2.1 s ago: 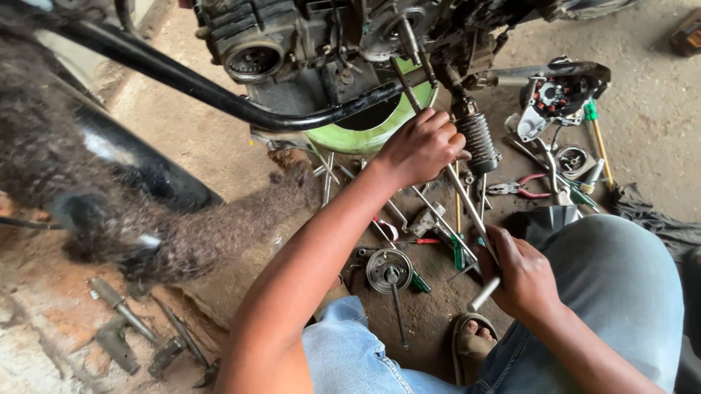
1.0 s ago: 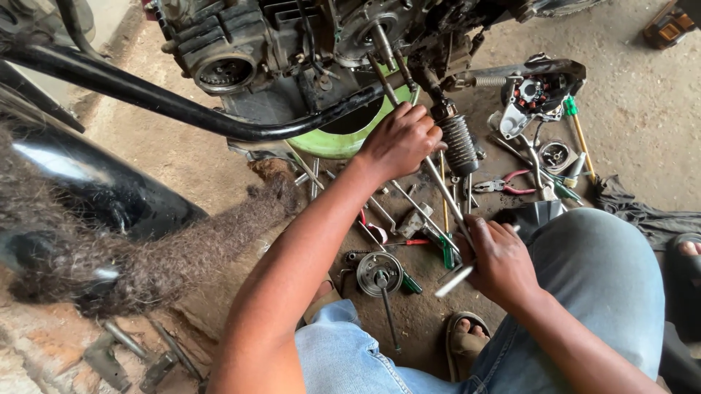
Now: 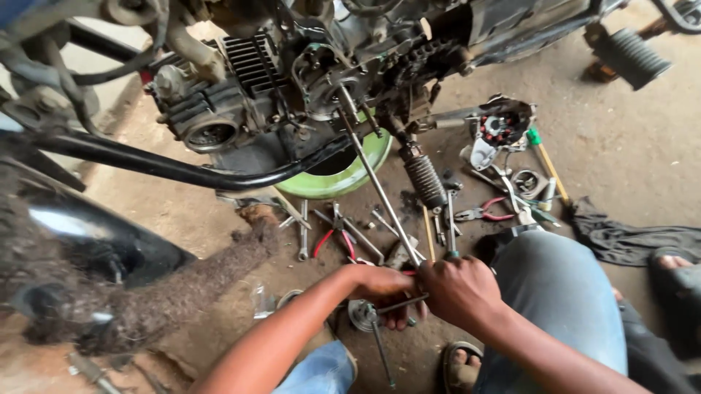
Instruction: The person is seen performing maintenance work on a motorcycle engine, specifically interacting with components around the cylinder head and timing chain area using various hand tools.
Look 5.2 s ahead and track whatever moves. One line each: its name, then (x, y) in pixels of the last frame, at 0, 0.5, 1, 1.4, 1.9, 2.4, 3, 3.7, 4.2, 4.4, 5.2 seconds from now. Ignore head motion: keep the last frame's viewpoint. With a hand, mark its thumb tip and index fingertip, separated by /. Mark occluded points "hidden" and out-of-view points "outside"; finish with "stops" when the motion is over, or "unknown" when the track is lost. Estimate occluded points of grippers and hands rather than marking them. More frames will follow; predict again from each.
long T-handle socket wrench: (383, 199) (389, 206) (390, 211) (387, 209) (389, 203) (386, 221) (412, 196) (412, 190) (412, 188) (410, 186) (414, 192)
left hand: (420, 290)/(423, 310) (424, 317)/(417, 326) (426, 316)/(429, 319) (427, 312)/(422, 318) (422, 276)/(413, 281) (389, 214)/(390, 214) (400, 164)/(409, 176) (403, 162)/(414, 175) (405, 161)/(415, 174) (403, 161)/(413, 175) (430, 257)/(422, 218)
right hand: (437, 288)/(440, 276) (432, 300)/(439, 284) (432, 304)/(434, 285) (433, 307)/(431, 286) (433, 296)/(432, 282) (418, 313)/(424, 289) (439, 275)/(443, 281) (444, 265)/(447, 270) (448, 264)/(449, 263) (446, 266)/(449, 262) (454, 271)/(461, 257)

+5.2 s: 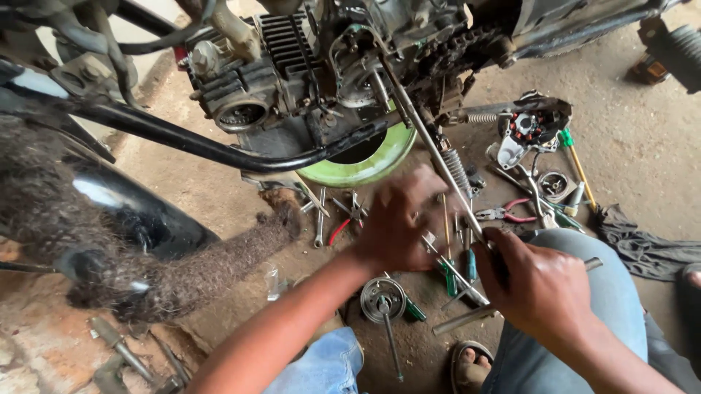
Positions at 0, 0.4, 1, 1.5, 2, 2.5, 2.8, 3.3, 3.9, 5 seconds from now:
long T-handle socket wrench: (440, 166) (438, 157) (436, 154) (435, 156) (430, 190) (427, 192) (428, 191) (426, 193) (424, 193) (450, 222)
left hand: (454, 237)/(449, 196) (495, 338)/(523, 271) (501, 329)/(524, 249) (508, 324)/(519, 236) (437, 199)/(443, 189) (417, 188)/(432, 179) (418, 186)/(429, 178) (416, 188)/(433, 176) (474, 341)/(484, 251) (399, 277)/(415, 255)
right hand: (481, 253)/(489, 239) (486, 283)/(497, 252) (494, 291)/(494, 267) (494, 278)/(495, 266) (477, 284)/(487, 281) (459, 275)/(474, 279) (457, 274)/(469, 278) (454, 266)/(470, 272) (456, 278)/(475, 274) (504, 292)/(508, 277)

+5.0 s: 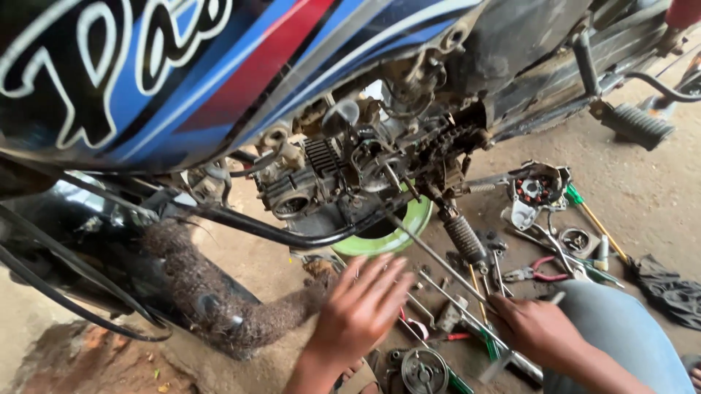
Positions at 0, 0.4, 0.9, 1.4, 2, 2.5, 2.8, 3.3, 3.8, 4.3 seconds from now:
long T-handle socket wrench: (447, 268) (561, 226) (523, 271) hidden hidden (482, 337) stops
left hand: (396, 293)/(404, 274) (285, 306)/(260, 305) (293, 296)/(268, 311) (291, 297)/(272, 314) (264, 313)/(252, 335) (253, 342)/(236, 369) (239, 328)/(222, 359) (254, 279)/(247, 312) (244, 273)/(252, 305) (241, 284)/(257, 302)
right hand: (492, 316)/(495, 305) (642, 285)/(636, 270) (577, 302)/(582, 296) (518, 342)/(519, 335) (607, 304)/(597, 296) (509, 364)/(507, 335) (476, 371)/(475, 356) (441, 313)/(434, 303) (435, 295)/(430, 289) (419, 294)/(419, 289)

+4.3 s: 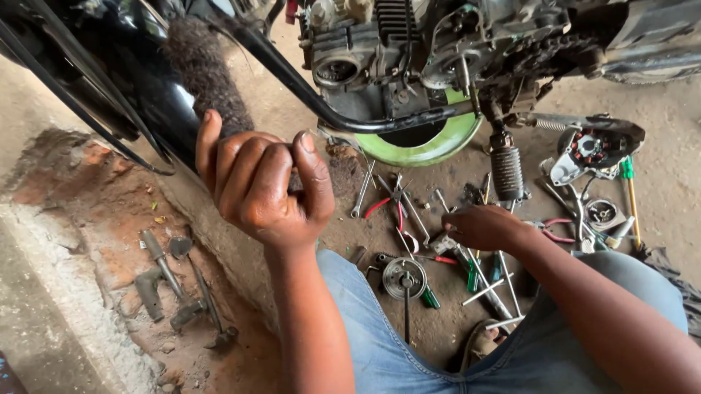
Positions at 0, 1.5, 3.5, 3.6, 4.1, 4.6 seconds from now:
left hand: (294, 132)/(302, 167) (282, 116)/(288, 167) (296, 111)/(309, 156) (301, 111)/(312, 150) (301, 117)/(309, 154) (279, 151)/(281, 198)
right hand: (448, 232)/(448, 227) (398, 282)/(397, 283) (695, 364)/outside outside (448, 233)/(438, 219) (410, 229)/(402, 220)

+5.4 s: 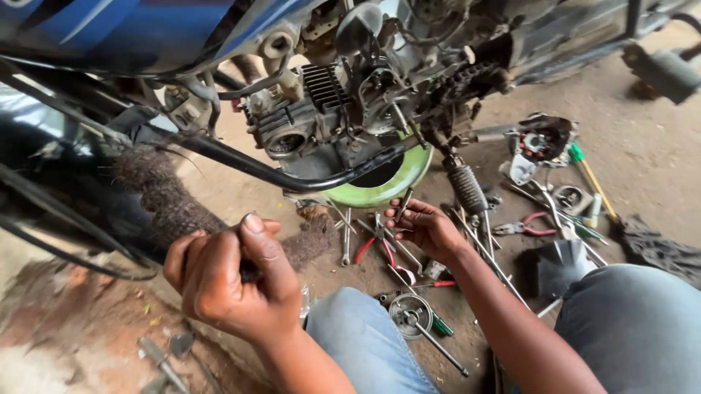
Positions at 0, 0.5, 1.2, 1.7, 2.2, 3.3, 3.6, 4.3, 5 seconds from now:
short steel tool bit: (404, 205) (410, 189) (414, 175) (436, 189) hidden hidden hidden hidden hidden
left hand: (244, 214)/(270, 234) (268, 208)/(292, 235) (310, 182)/(318, 213) (435, 192)/(431, 176) (393, 209)/(396, 199) (381, 208)/(395, 197) (378, 204)/(388, 191) (378, 207)/(393, 192) (372, 207)/(385, 191)
right hand: (408, 213)/(394, 203) (414, 194)/(405, 165) (427, 189)/(411, 172) (439, 217)/(434, 197) (400, 256)/(397, 251) (415, 271)/(415, 265) (414, 272)/(410, 268) (366, 216)/(366, 212) (391, 218)/(386, 216)

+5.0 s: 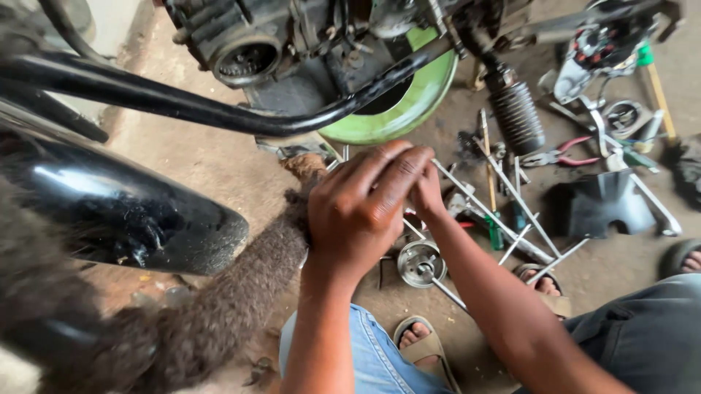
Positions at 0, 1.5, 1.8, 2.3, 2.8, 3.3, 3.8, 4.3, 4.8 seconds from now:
short steel tool bit: hidden hidden hidden hidden (508, 163) (480, 159) (478, 155) (475, 151) (480, 149)
thin flat grey strip: hidden outside (648, 183) (609, 228) (564, 279) stops
left hand: (397, 171)/(422, 146) (622, 220)/(598, 208) (577, 217)/(555, 211) (538, 201)/(538, 191) (490, 137)/(495, 113) (464, 141)/(452, 110) (453, 136)/(447, 123) (448, 134)/(441, 124) (453, 132)/(442, 121)
right hand: (410, 161)/(404, 159) outside outside outside outside/(685, 147) (660, 188)/(637, 160) (616, 189)/(609, 164) (602, 184)/(612, 162) (608, 169)/(595, 136)

